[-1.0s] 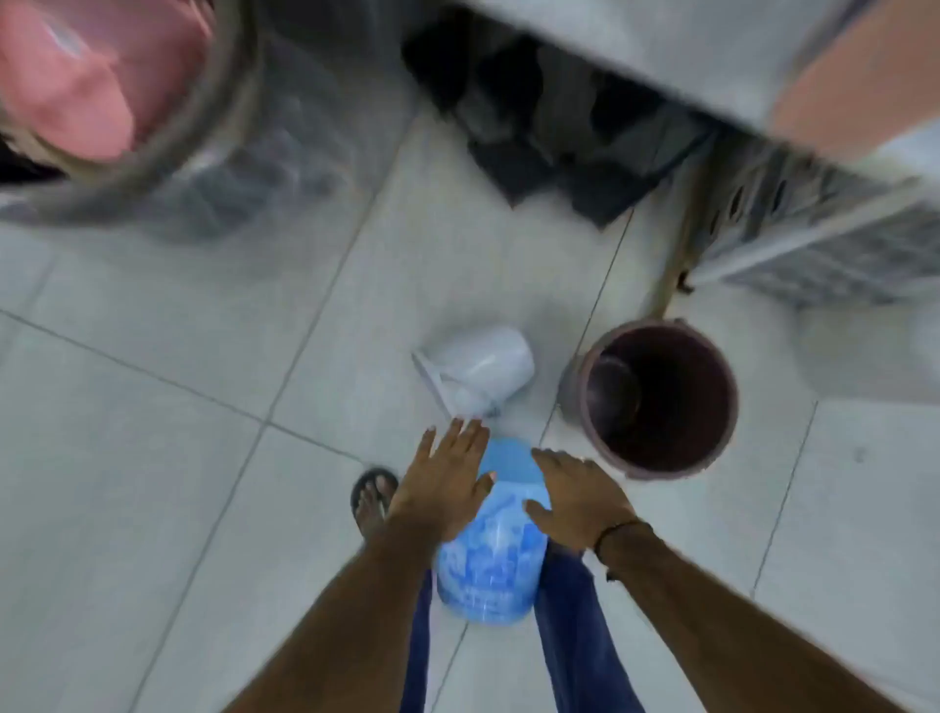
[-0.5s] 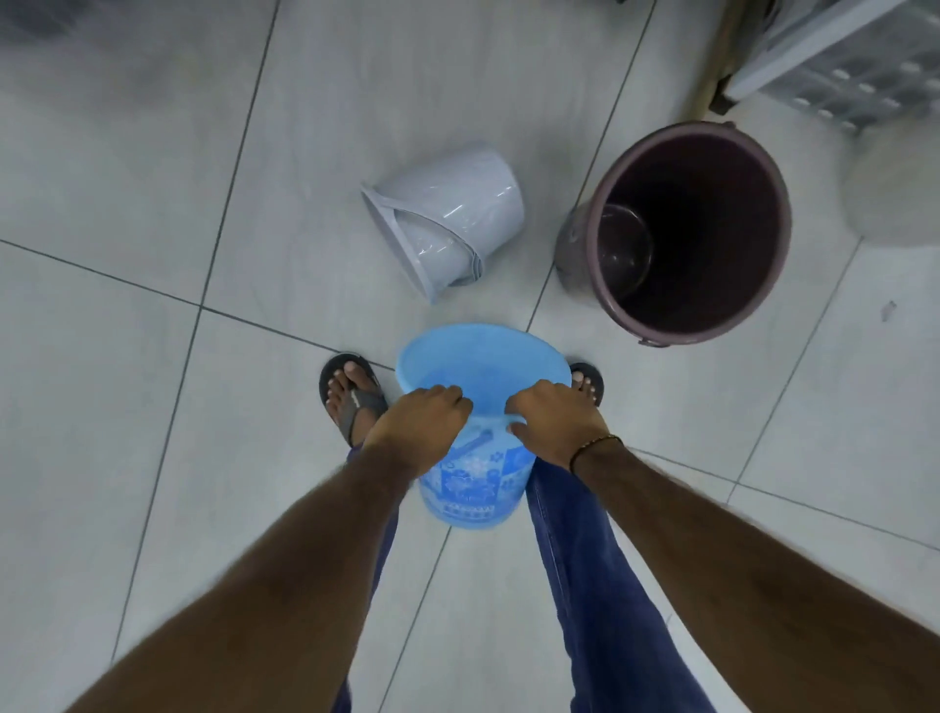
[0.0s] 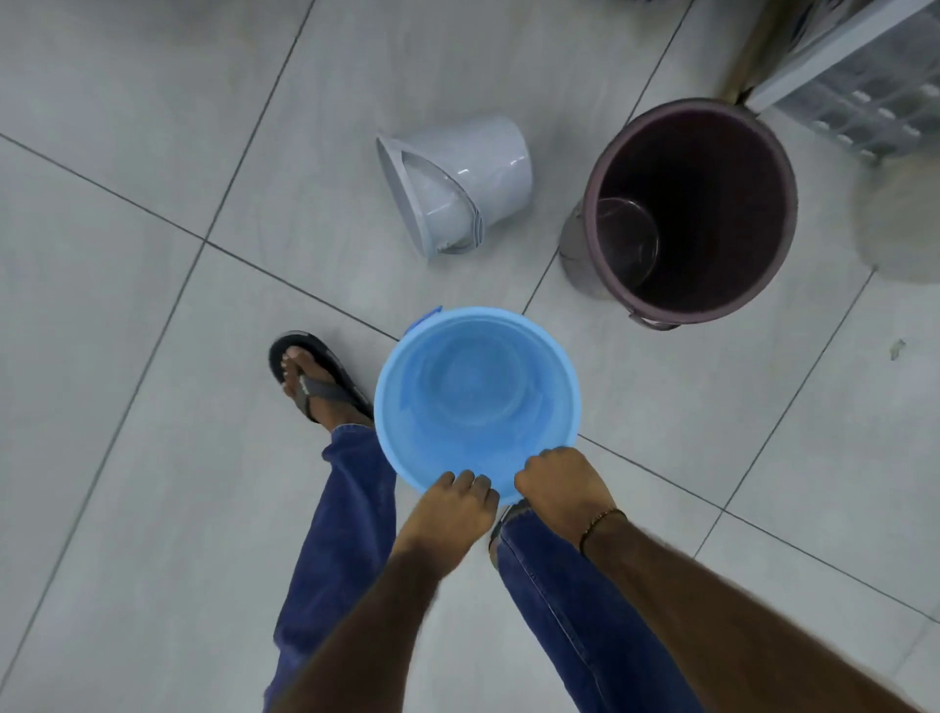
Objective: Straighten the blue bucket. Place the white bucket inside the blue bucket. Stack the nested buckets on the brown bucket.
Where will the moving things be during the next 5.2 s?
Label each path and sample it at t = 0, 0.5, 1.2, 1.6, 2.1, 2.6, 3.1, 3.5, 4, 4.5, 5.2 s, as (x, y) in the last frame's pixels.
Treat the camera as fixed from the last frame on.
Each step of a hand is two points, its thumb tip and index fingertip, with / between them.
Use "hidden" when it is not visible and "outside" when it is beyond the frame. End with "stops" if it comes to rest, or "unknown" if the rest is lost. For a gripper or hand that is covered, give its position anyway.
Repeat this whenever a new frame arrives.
blue plastic bucket: (477, 404) (487, 407) (487, 407) (487, 407) (487, 407) (487, 407) (487, 407) (487, 407) (488, 407) (526, 373) (796, 209)
small white bucket: (455, 185) (455, 185) (418, 162) (394, 172) (395, 207) (450, 217) (501, 419) (494, 405) (493, 399) (533, 350) (789, 192)
left hand: (441, 525)/(462, 523) (474, 424)/(468, 400) (404, 189)/(409, 186) (373, 254)/(389, 238) (345, 271)/(361, 253) (354, 390)/(384, 350) (449, 539)/(458, 505) (465, 454)/(456, 418) (457, 356)/(454, 313) (461, 269)/(420, 214) (800, 99)/(749, 69)
right hand: (547, 494)/(547, 499) (556, 399)/(530, 377) (408, 115)/(415, 143) (436, 199)/(423, 207) (464, 222)/(455, 241) (619, 308)/(580, 317) (606, 510)/(594, 517) (564, 486)/(551, 448) (549, 442)/(566, 443) (684, 388)/(714, 373) outside

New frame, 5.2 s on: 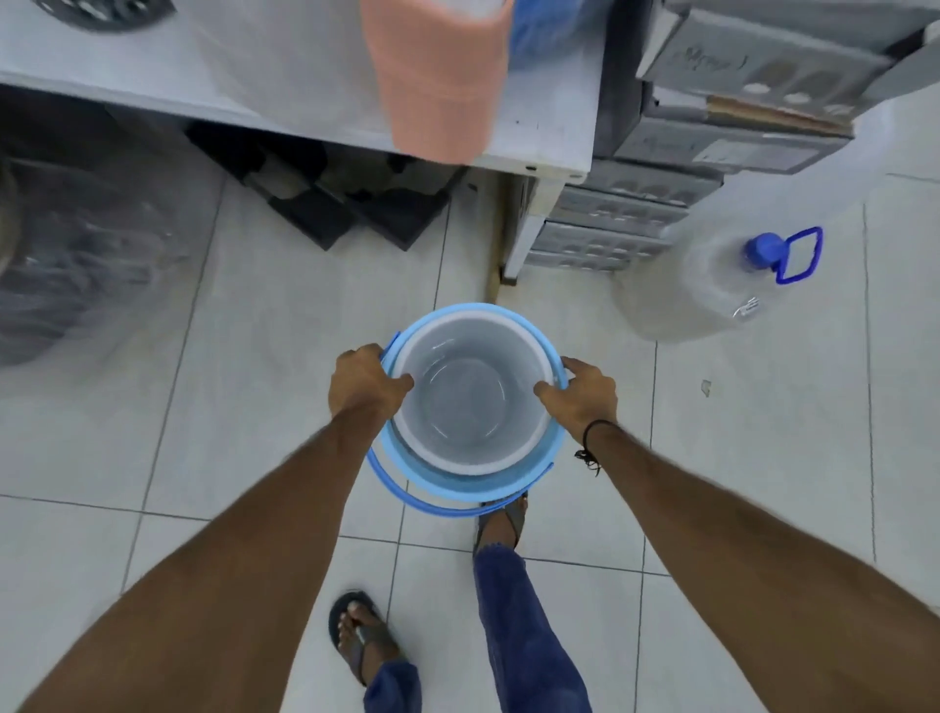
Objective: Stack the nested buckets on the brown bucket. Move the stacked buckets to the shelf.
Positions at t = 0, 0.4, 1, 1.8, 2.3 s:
blue plastic bucket: (472, 406) (464, 408) (401, 409) hidden hidden
small white bucket: (472, 391) (462, 395) (390, 390) hidden hidden
dark brown bucket: (461, 388) (461, 388) (402, 416) hidden hidden
left hand: (413, 378)/(389, 365) (420, 391)/(395, 385) (308, 388)/(296, 409) unknown
right hand: (539, 383)/(556, 363) (511, 381)/(534, 374) (452, 346)/(489, 362) unknown

